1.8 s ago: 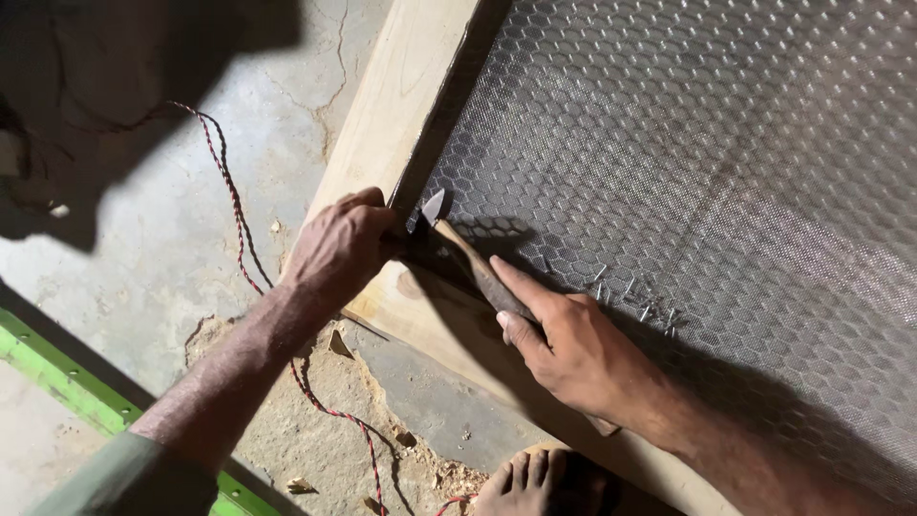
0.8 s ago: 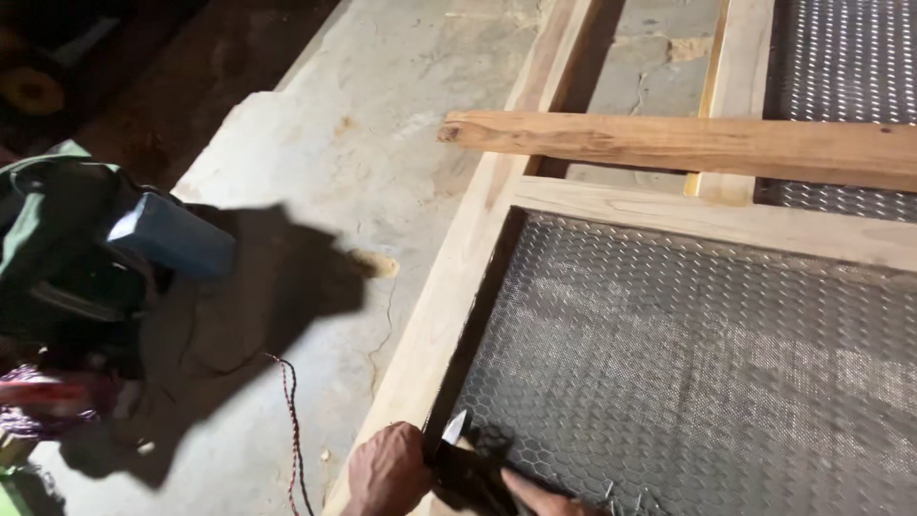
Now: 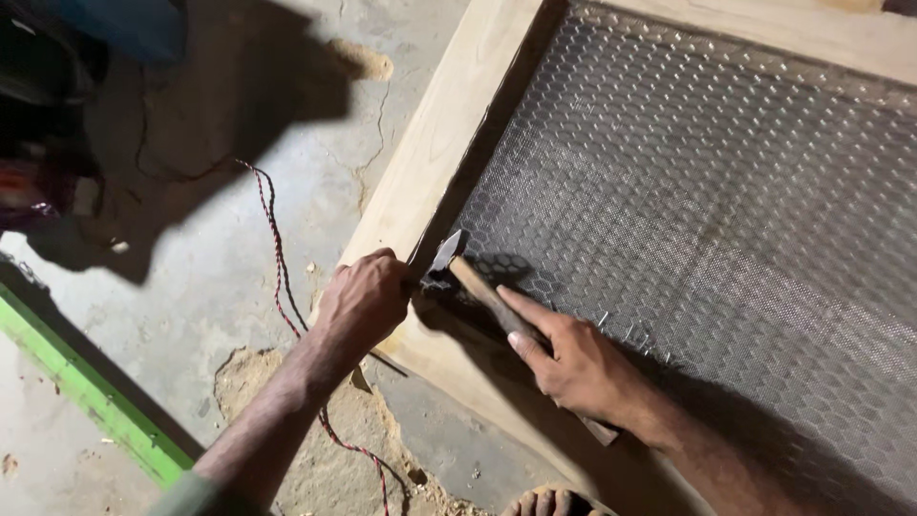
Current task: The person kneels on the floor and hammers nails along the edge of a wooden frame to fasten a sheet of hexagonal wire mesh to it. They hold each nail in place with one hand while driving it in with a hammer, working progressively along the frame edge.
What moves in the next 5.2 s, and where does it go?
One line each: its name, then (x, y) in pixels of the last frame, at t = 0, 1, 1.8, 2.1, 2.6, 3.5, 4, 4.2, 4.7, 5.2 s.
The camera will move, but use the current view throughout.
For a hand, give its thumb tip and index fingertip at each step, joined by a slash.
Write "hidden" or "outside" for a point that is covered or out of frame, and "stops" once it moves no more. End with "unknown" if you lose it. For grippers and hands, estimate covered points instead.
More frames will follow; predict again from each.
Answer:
wooden-handled hammer: (502, 311) (487, 336) (500, 325) (496, 325) (511, 332) (498, 337) (504, 323) (505, 321) stops
left hand: (405, 280)/(412, 285) (401, 307)/(411, 299) (396, 320)/(400, 289) (408, 302)/(410, 288) (418, 278)/(418, 276) (422, 283)/(427, 274) (421, 284)/(426, 276) (414, 288)/(419, 283) (401, 301)/(419, 294) (392, 311)/(420, 296)
right hand: (511, 342)/(507, 293) (504, 362)/(502, 309) (506, 359)/(507, 302) (502, 362)/(503, 306) (518, 374)/(518, 312) (505, 372)/(504, 311) (508, 347)/(502, 292) (512, 345)/(504, 292) (514, 341)/(500, 289) (522, 337)/(506, 290)

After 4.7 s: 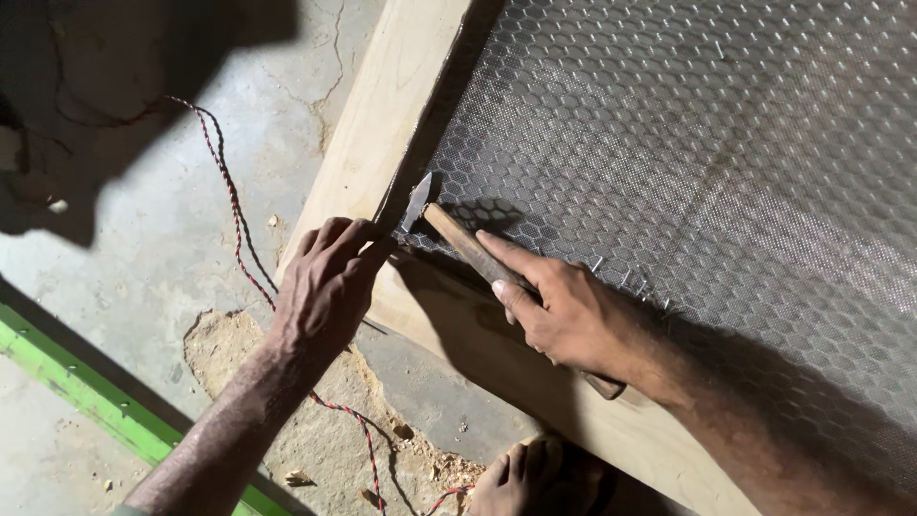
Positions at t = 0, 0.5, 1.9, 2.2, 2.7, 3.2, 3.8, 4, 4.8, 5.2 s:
wooden-handled hammer: (490, 267) (493, 262) (494, 262) (484, 264) (485, 256) (489, 257) (484, 272) (473, 287) (638, 283) (604, 320)
left hand: (371, 248)/(390, 240) (361, 259)/(393, 242) (369, 263)/(398, 238) (375, 267)/(396, 239) (373, 263)/(395, 239) (368, 264)/(384, 230) (360, 267)/(373, 221) (359, 267)/(374, 223) (538, 258)/(526, 256) (432, 255)/(439, 241)
right hand: (496, 288)/(480, 231) (505, 284)/(489, 233) (500, 284)/(489, 231) (491, 288)/(486, 235) (493, 290)/(488, 237) (495, 287)/(493, 229) (500, 292)/(493, 236) (483, 288)/(476, 230) (644, 321)/(644, 263) (614, 343)/(596, 281)

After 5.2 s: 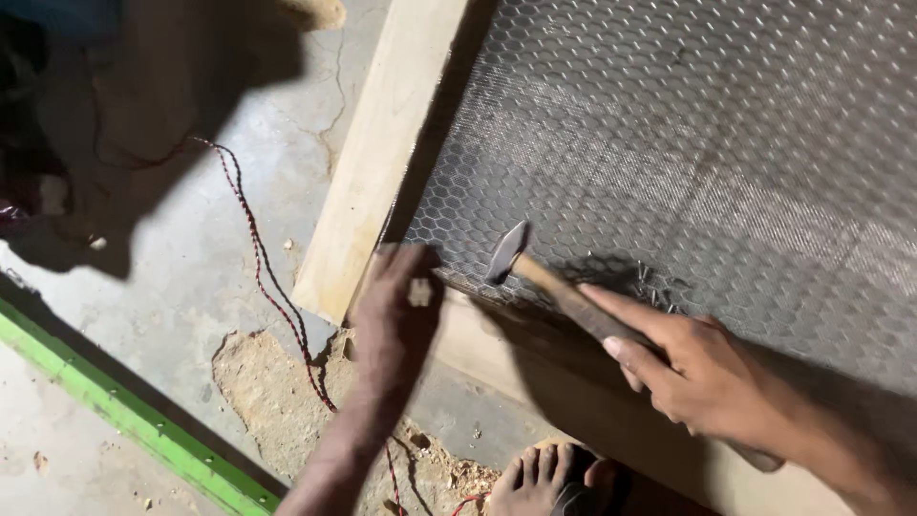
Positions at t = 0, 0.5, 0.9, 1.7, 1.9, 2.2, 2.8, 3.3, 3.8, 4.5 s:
wooden-handled hammer: (602, 324) (567, 300) (567, 304) (583, 320) (579, 320) (564, 314) (539, 290) stops
small steel nail: hidden (395, 239) (430, 260) (442, 264) (442, 265) (440, 266) (431, 253) (434, 253) hidden hidden
left hand: (433, 271)/(439, 258) (393, 246)/(395, 231) (430, 251)/(431, 243) (430, 261)/(437, 256) (432, 260)/(437, 257) (432, 258)/(433, 262) (427, 245)/(426, 242) (434, 245)/(435, 246) (420, 280)/(434, 269) (412, 263)/(437, 266)
right hand: (611, 345)/(593, 286) (570, 314)/(546, 276) (580, 327)/(555, 278) (590, 343)/(568, 294) (588, 344)/(570, 293) (575, 335)/(557, 283) (545, 304)/(525, 259) (544, 304)/(527, 260) (553, 296)/(535, 252) (557, 300)/(536, 255)

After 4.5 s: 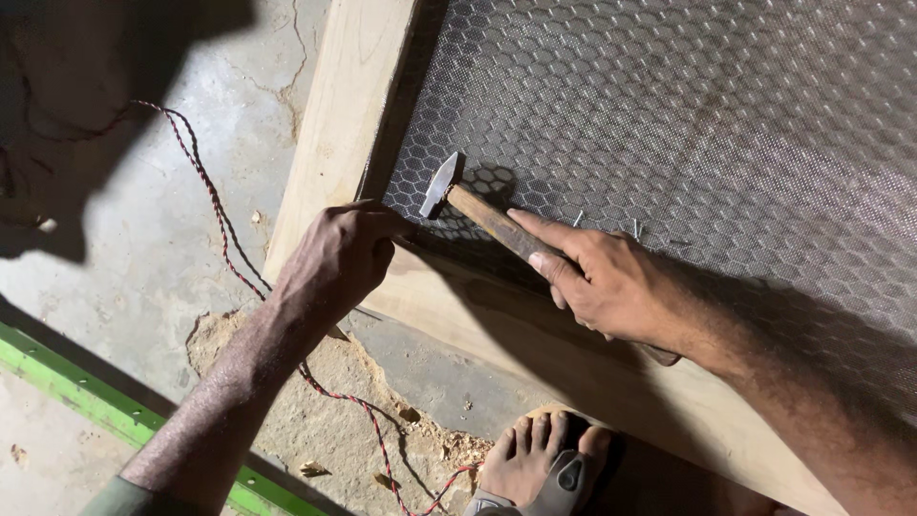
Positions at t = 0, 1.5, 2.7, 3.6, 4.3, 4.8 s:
wooden-handled hammer: (524, 245) (512, 248) (509, 237) (507, 240) (623, 253) (759, 370)
left hand: (385, 228)/(413, 230) (371, 258)/(416, 238) (362, 247)/(373, 223) (353, 235)/(367, 210) (369, 240)/(371, 210) (553, 246)/(537, 207)
right hand: (542, 261)/(519, 215) (530, 253)/(500, 210) (531, 235)/(509, 186) (533, 235)/(509, 177) (634, 279)/(621, 221) (767, 393)/(752, 349)

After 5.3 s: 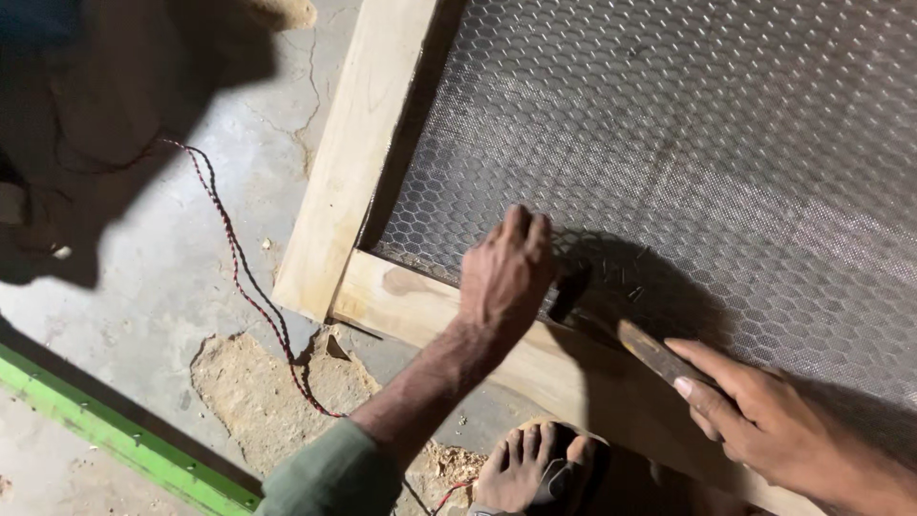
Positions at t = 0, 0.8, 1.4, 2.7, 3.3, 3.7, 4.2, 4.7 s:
wooden-handled hammer: (666, 364) (592, 309) (583, 319) (585, 319) (571, 297) (559, 290) (555, 290) (559, 279)
small steel nail: hidden (463, 256) (457, 264) (463, 269) (460, 273) (448, 263) stops
left hand: (538, 242)/(531, 223) (440, 261)/(442, 253) (441, 258)/(447, 261) (450, 263)/(447, 263) (454, 271)/(453, 269) (451, 261)/(435, 252) (450, 261)/(432, 255) (448, 264)/(430, 243)
right hand: (684, 393)/(675, 353) (601, 339)/(572, 273) (594, 346)/(569, 293) (594, 344)/(566, 290) (585, 323)/(567, 269) (569, 316)/(549, 262) (567, 304)/(544, 253) (572, 301)/(553, 246)

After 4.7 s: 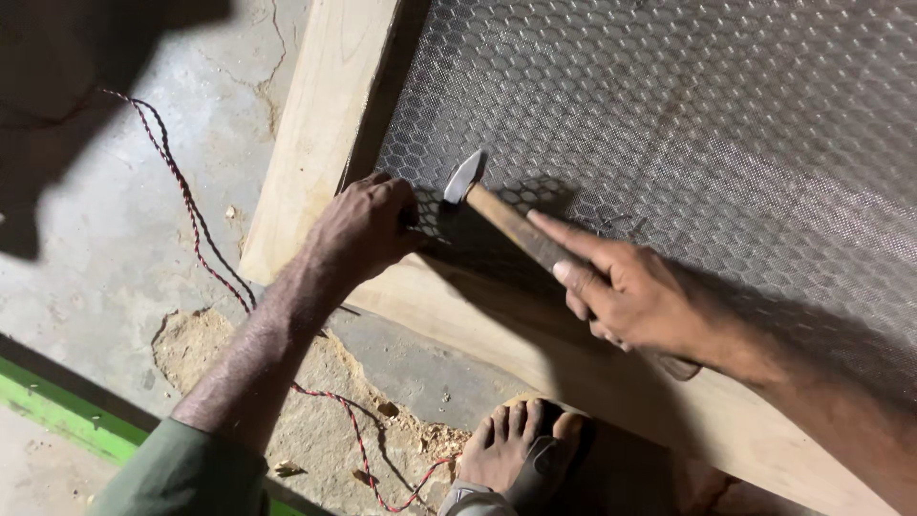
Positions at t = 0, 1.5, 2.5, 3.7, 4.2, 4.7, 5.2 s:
wooden-handled hammer: (546, 251) (548, 259) (638, 293) (642, 320) (625, 320) (608, 270) (599, 291)
small steel nail: hidden hidden (379, 191) (482, 258) (483, 261) (470, 256) (463, 252)
left hand: (428, 234)/(408, 211) (422, 204)/(410, 207) (374, 194)/(383, 180) (473, 259)/(474, 252) (483, 261)/(476, 253) (480, 254)/(454, 239) (464, 235)/(454, 230)
right hand: (559, 274)/(540, 215) (568, 288)/(543, 226) (649, 319)/(634, 260) (663, 344)/(629, 294) (632, 340)/(616, 285) (611, 297)/(585, 246) (620, 314)/(593, 268)

